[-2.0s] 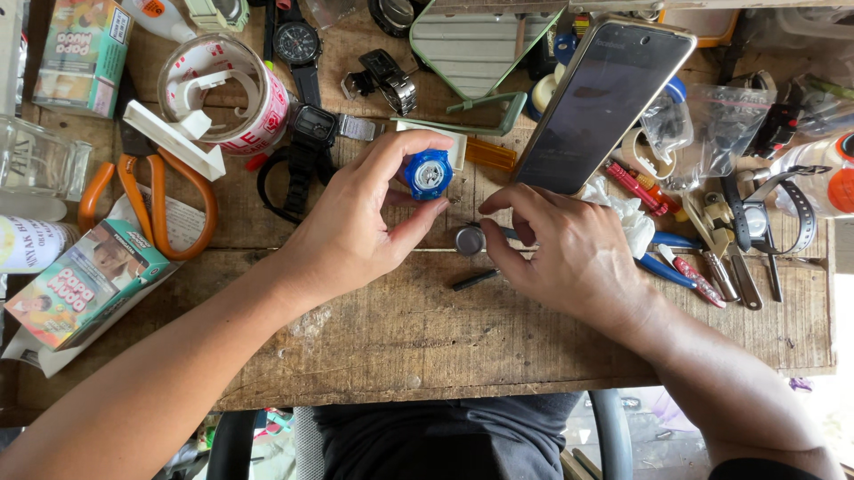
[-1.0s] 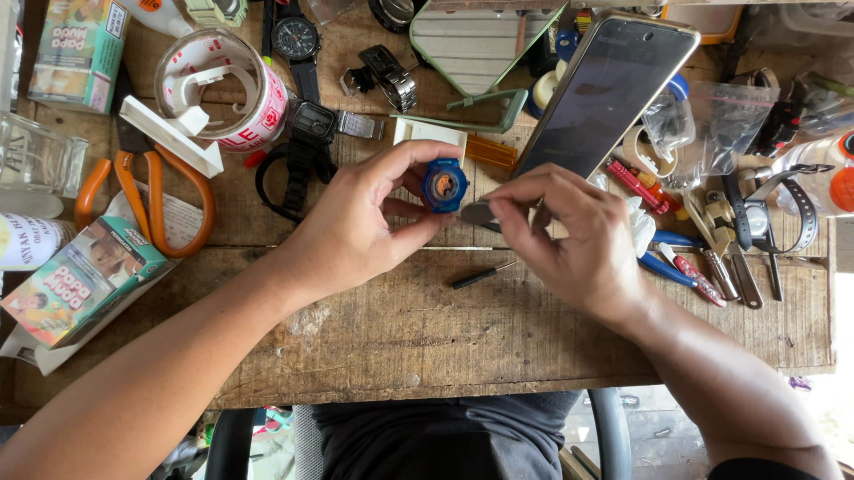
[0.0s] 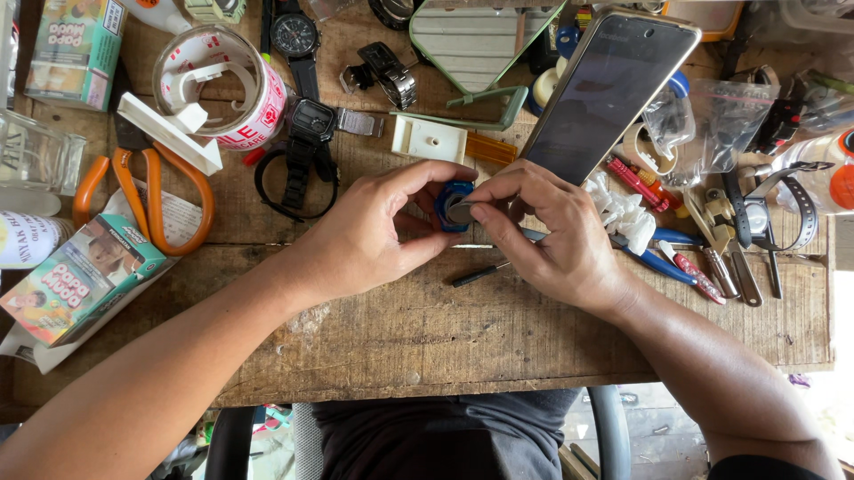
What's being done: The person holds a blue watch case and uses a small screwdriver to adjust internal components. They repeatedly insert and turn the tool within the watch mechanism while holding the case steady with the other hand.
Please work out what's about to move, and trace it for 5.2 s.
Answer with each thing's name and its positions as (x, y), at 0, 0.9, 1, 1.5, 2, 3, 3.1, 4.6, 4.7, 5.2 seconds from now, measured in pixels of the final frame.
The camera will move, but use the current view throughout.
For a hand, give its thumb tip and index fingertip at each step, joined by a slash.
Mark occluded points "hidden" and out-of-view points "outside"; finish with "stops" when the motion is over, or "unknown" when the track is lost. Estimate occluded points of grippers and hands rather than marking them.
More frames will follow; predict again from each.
blue watch case: (454, 207) (460, 200) (460, 200) (460, 202) (463, 202) (458, 210) (453, 204) (420, 166) stops
round metal case back: (460, 211) (461, 202) (461, 202) (460, 206) (462, 207) (459, 218) (453, 207) (421, 168) stops
black tweezers: (531, 236) (531, 236) (531, 236) (531, 236) (531, 236) (531, 236) (531, 236) (520, 224) (522, 227) (509, 235)
left hand: (457, 244)/(475, 181) (461, 227)/(482, 179) (458, 225)/(481, 180) (458, 225)/(480, 180) (459, 218)/(476, 185) (464, 230)/(474, 206) (460, 221)/(472, 200) (433, 176)/(425, 158) stops
right hand: (480, 209)/(473, 198) (472, 211)/(478, 175) (470, 211)/(482, 175) (477, 207)/(482, 191) (476, 209)/(485, 191) (476, 222)/(481, 202) (478, 224)/(484, 201) (515, 242)/(497, 211) (514, 238)/(506, 228) (511, 246)/(501, 237)

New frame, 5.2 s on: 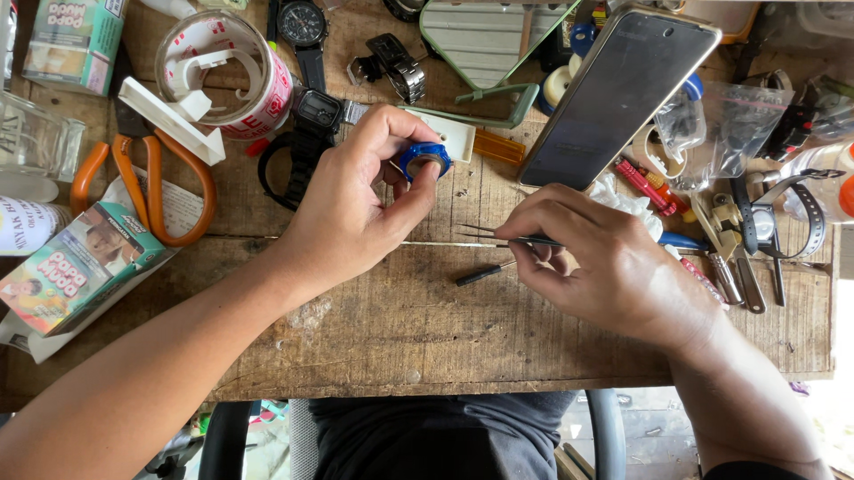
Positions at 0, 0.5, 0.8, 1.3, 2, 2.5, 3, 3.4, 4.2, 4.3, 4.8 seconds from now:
blue watch case: (426, 161) (440, 188) (440, 193) (420, 163) (419, 165) (421, 165) (425, 170) (429, 176) (442, 194) stops
round metal case back: (426, 164) (440, 191) (440, 195) (421, 165) (420, 166) (422, 167) (427, 170) (431, 175) (444, 193) stops
black tweezers: (520, 237) (511, 235) (506, 241) (543, 187) (518, 179) (518, 182) (526, 191) (530, 190) (533, 188) (531, 191) (525, 195)
left hand: (439, 174)/(433, 150) (452, 206)/(450, 179) (453, 210)/(452, 183) (436, 176)/(430, 154) (433, 170)/(422, 154) (434, 171)/(425, 158) (432, 175)/(425, 158) (436, 179)/(428, 167) (452, 198)/(453, 185) stops
right hand: (517, 247)/(507, 237) (499, 250)/(494, 212) (472, 255)/(484, 201) (500, 191)/(506, 182) (490, 173)/(503, 170) (488, 171)/(500, 171) (490, 186)/(500, 182) (490, 186)/(503, 181) (498, 188)/(513, 181) (497, 192)/(512, 182) (494, 195)/(506, 186)

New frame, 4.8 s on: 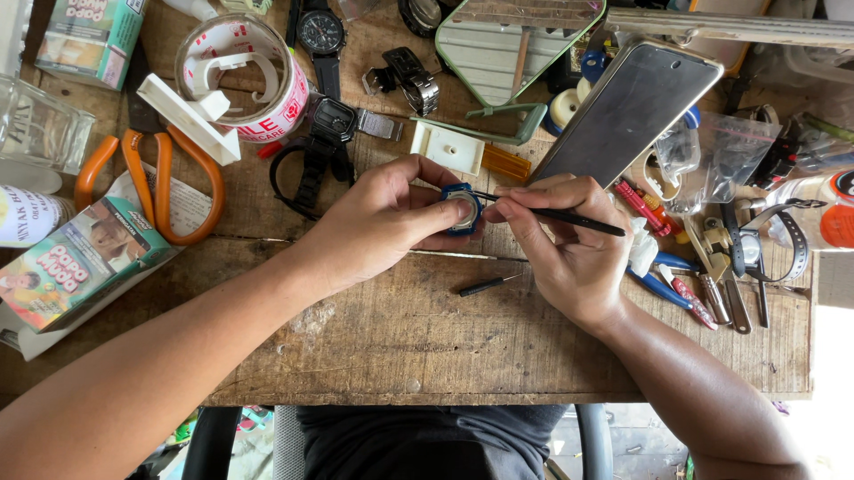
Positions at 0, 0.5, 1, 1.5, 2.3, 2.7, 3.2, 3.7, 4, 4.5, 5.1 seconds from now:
left hand: (469, 212)/(465, 203) (463, 206)/(463, 198) (462, 187)/(477, 194) (462, 188)/(480, 194) (454, 181)/(475, 194) (457, 185)/(476, 195) (457, 186)/(472, 198) (457, 181)/(479, 199) (458, 181)/(478, 202) (458, 184)/(477, 202) (460, 194)/(476, 205)

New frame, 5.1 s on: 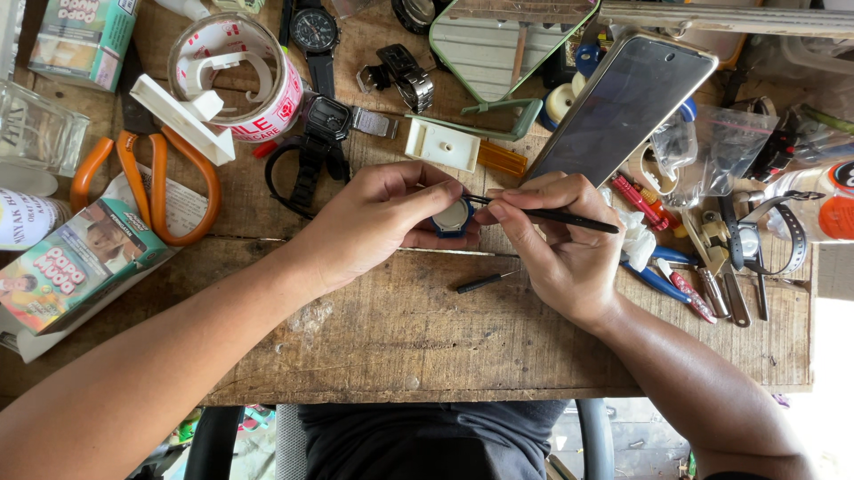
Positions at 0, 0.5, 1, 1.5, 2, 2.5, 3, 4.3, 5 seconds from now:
blue watch case: (450, 213) (443, 207) (429, 184) (437, 200) (437, 207) (441, 221) stops
round metal case back: (450, 213) (443, 207) (431, 184) (438, 200) (438, 207) (442, 220) stops
black tweezers: (547, 213) (559, 205) (536, 242) (494, 247) stops
small black screwdriver: (482, 283) (482, 283) (482, 283) (482, 283) (485, 281) (497, 243) (487, 237) (501, 225) (502, 219)
left hand: (456, 192)/(472, 202) (452, 186)/(472, 193) (437, 165)/(444, 171) (445, 184)/(454, 190) (446, 195)/(454, 205) (455, 204)/(459, 216) (455, 199)/(461, 213) (454, 196)/(455, 213) (455, 191)/(455, 214)
right hand: (504, 212)/(516, 205) (518, 208)/(522, 198) (504, 259)/(507, 250) (509, 254)/(507, 247) (488, 289)/(485, 277) (502, 259)/(487, 226) (495, 253)/(481, 221) (504, 230)/(503, 217) (510, 225)/(510, 210)

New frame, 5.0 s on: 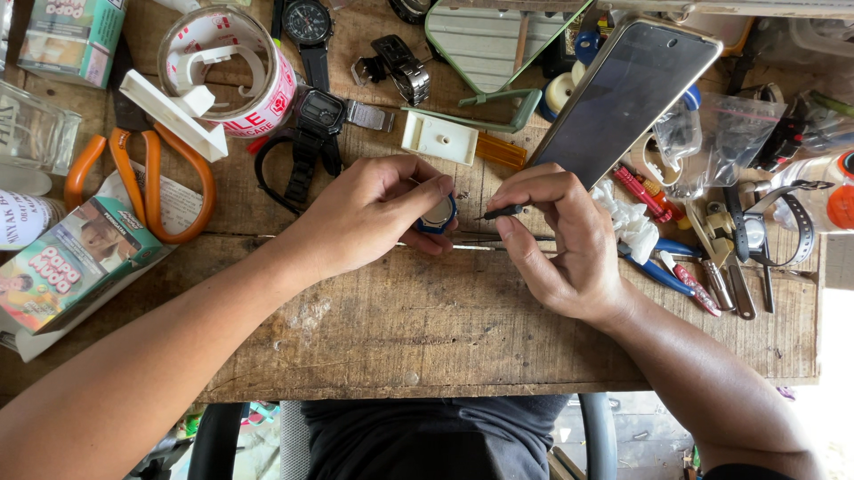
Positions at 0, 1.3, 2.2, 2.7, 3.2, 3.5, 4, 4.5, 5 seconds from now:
blue watch case: (438, 212) (438, 208) (442, 210) (446, 209) (442, 204) (445, 206) (444, 204) (445, 200) (454, 198)
round metal case back: (438, 211) (440, 208) (445, 211) (454, 212) (452, 203) (454, 204) hidden hidden hidden
small black screwdriver: (500, 212) (487, 193) (488, 193) (481, 203) (481, 203) (481, 203) (485, 206) (491, 209) (481, 202)
left hand: (453, 183)/(454, 207) (446, 204)/(463, 205) (451, 206)/(465, 214) (460, 215)/(471, 199) (454, 213)/(467, 188) (456, 220)/(467, 187) (454, 219)/(468, 179) (448, 223)/(467, 166) (451, 223)/(470, 170)
right hand: (509, 218)/(509, 203) (500, 201)/(509, 182) (489, 198)/(495, 181) (488, 210)/(504, 198) (488, 211)/(492, 200) (485, 206)/(511, 207) (485, 212)/(503, 210) (494, 214)/(497, 202) (488, 210)/(508, 210)

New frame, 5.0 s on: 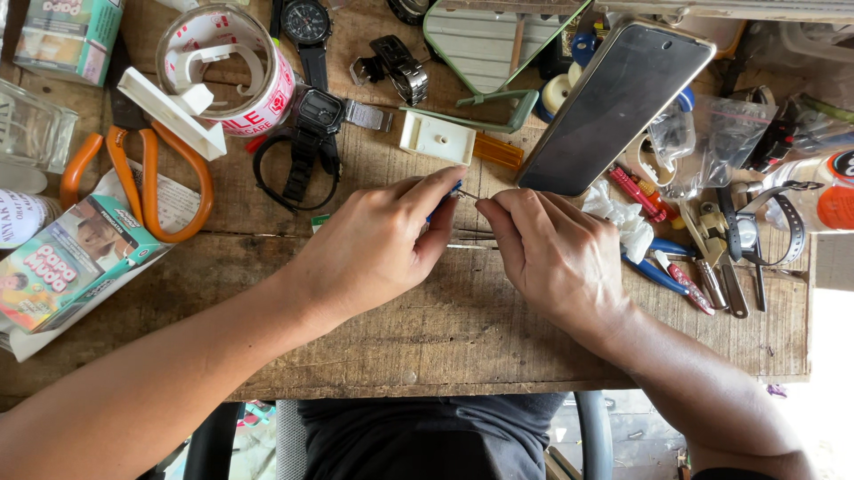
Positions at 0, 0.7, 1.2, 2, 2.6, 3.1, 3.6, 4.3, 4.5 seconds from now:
blue watch case: (450, 195) (454, 190) (435, 168) (430, 164) (416, 161) (415, 152) (411, 158) (418, 169) (415, 168)
round metal case back: hidden hidden (447, 166) (434, 168) (420, 164) (417, 153) (411, 160) (421, 173) (418, 172)
black tweezers: (480, 236) (480, 236) (480, 236) (480, 236) (480, 236) (505, 242) (505, 242) (512, 216) (511, 206)
small black screwdriver: (476, 199) (477, 198) (517, 192) (510, 211) (507, 231) hidden hidden (519, 231) (519, 231)
left hand: (447, 219)/(466, 167) (453, 216)/(471, 163) (446, 183)/(460, 146) (442, 176)/(452, 148) (429, 168)/(415, 153) (427, 156)/(443, 138) (434, 164)/(425, 143) (438, 179)/(443, 158) (436, 177)/(439, 157)
right hand: (484, 207)/(503, 207) (484, 206)/(506, 216) (518, 200)/(518, 191) (501, 218)/(509, 207) (512, 237)/(507, 219) (495, 247)/(498, 237) (493, 250)/(486, 230) (504, 216)/(511, 214) (514, 206)/(514, 204)

